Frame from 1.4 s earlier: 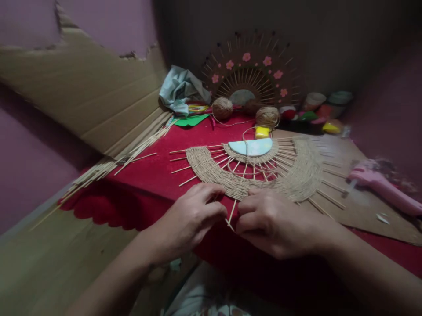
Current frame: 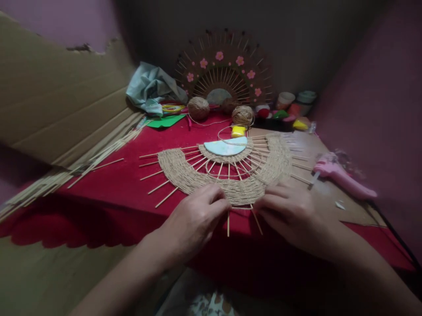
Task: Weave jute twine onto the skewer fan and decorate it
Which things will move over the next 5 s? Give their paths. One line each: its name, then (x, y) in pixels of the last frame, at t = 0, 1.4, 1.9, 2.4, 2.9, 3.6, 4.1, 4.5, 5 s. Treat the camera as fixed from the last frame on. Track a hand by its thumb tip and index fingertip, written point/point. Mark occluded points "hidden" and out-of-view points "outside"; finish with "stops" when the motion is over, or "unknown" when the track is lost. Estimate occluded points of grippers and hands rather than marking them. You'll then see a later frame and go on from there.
woven skewer fan: (226, 172) (229, 168) (219, 166) (206, 161) (207, 160) stops
jute twine strand: (241, 208) (249, 179) (239, 171) (218, 177) (236, 210) (249, 214) (259, 187) (252, 173) (259, 181)
left hand: (223, 209)/(230, 215) (228, 194)/(232, 182) (208, 179)/(208, 173) (209, 187)/(216, 183) (215, 196)/(227, 197) (239, 201)/(240, 200) (248, 205)/(248, 205) (238, 198)/(245, 199) (240, 194)/(251, 190)
right hand: (261, 207)/(255, 215) (272, 191)/(268, 197) (256, 195)/(251, 204) (224, 187)/(224, 194) (255, 209)/(254, 220) (261, 214)/(261, 225) (262, 216)/(256, 224) (263, 182)/(261, 187) (271, 182)/(268, 187)

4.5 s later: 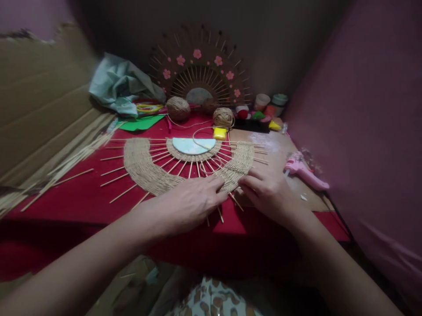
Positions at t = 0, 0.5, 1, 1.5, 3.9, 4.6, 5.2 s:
woven skewer fan: (193, 170) (191, 169) (192, 168) (192, 167) (204, 166) (197, 164) (194, 164)
jute twine strand: (232, 177) (239, 183) (245, 184) (248, 186) (240, 193) (258, 188) (255, 189)
left hand: (220, 202)/(226, 202) (222, 198)/(232, 193) (238, 196)/(239, 194) (245, 186)/(242, 187) (221, 189)/(227, 192) (246, 184)/(244, 188) (249, 185)/(244, 190)
right hand: (242, 185)/(241, 189) (249, 184)/(247, 188) (254, 186)/(249, 189) (255, 191)/(250, 194) (261, 197)/(259, 200) (263, 194)/(261, 198) (267, 188)/(266, 194)

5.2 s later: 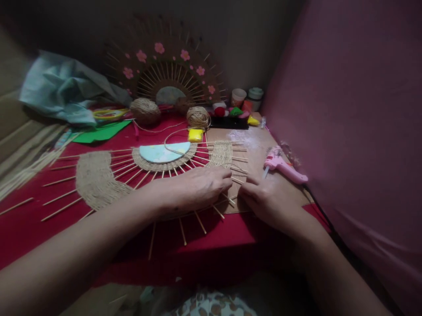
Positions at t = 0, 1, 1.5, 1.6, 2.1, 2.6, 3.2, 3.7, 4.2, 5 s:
jute twine strand: (235, 195) (243, 158) (250, 146) (253, 154) (251, 172) (222, 103) (225, 132) (236, 129) (242, 131) (241, 130)
left hand: (226, 191)/(223, 197) (229, 176)/(229, 180) (228, 181)/(228, 184) (227, 181)/(228, 182) (226, 181)/(228, 184) (221, 183)/(224, 182) (225, 183)/(229, 178) (219, 170)/(223, 164) (228, 182)/(235, 173) (226, 183)/(232, 172)
right hand: (247, 192)/(247, 198) (256, 147)/(251, 149) (265, 137)/(264, 136) (276, 150)/(277, 153) (269, 176)/(270, 186) (228, 88)/(220, 91) (229, 158)/(219, 161) (243, 158)/(239, 161) (251, 159)/(245, 162) (246, 151)/(242, 154)

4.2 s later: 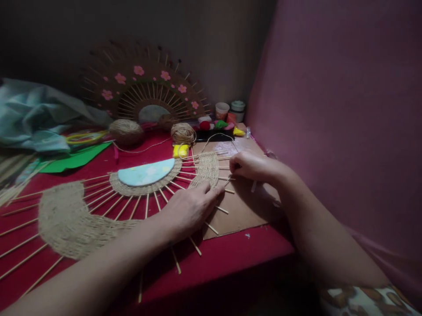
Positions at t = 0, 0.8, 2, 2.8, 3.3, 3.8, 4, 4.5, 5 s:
woven skewer fan: (142, 200) (143, 201) (151, 202) (147, 202) (143, 197) (141, 194) stops
jute twine strand: (228, 145) (226, 144) (221, 143) (219, 149) (214, 151) (220, 156) (223, 156) (225, 171) (217, 155)
right hand: (239, 172)/(234, 176) (233, 164)/(230, 167) (228, 166)/(224, 169) (229, 184)/(226, 188) (217, 184)/(220, 187) (230, 177)/(228, 179) (237, 173)/(234, 177) (235, 166)/(233, 169) (219, 156)/(219, 158)

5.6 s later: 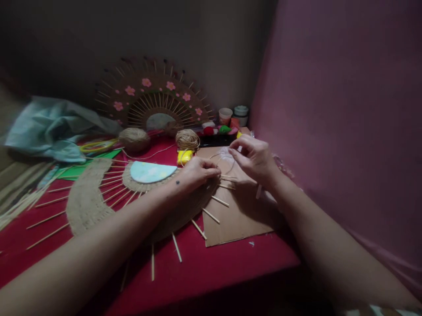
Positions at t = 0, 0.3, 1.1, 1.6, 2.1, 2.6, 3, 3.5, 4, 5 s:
jute twine strand: (229, 160) (219, 167) (220, 191) (235, 201) (235, 200) (210, 162) (208, 178) (206, 185) (201, 184) (206, 210)
left hand: (222, 172)/(220, 178) (223, 171)/(218, 177) (241, 222)/(245, 226) (256, 242)/(262, 246) (254, 237)/(254, 247) (208, 187)/(207, 193) (201, 204)/(203, 210) (200, 202)/(207, 211) (198, 201)/(205, 210) (220, 257)/(228, 270)
right hand: (231, 153)/(229, 156) (229, 175)/(222, 176) (223, 180)/(218, 177) (224, 181)/(218, 177) (226, 182)/(218, 177) (225, 182)/(219, 178) (226, 182)/(223, 178) (232, 202)/(219, 200) (220, 204)/(212, 209) (222, 212)/(217, 215)

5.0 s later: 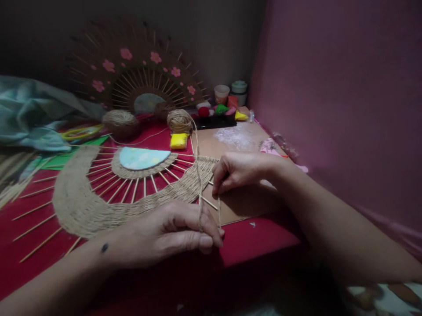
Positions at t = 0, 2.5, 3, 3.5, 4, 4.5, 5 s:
woven skewer fan: (137, 186) (138, 186) (138, 185) (136, 187) (133, 189) (130, 195) (131, 197)
jute twine strand: (200, 193) (198, 206) (184, 186) (172, 187) (170, 204) (161, 221) (162, 244)
right hand: (219, 194)/(213, 198) (219, 201)/(223, 199) (220, 191)/(213, 189) (215, 192)/(213, 193) (201, 193)/(191, 200) (175, 230)/(171, 238) (183, 240)/(180, 250)

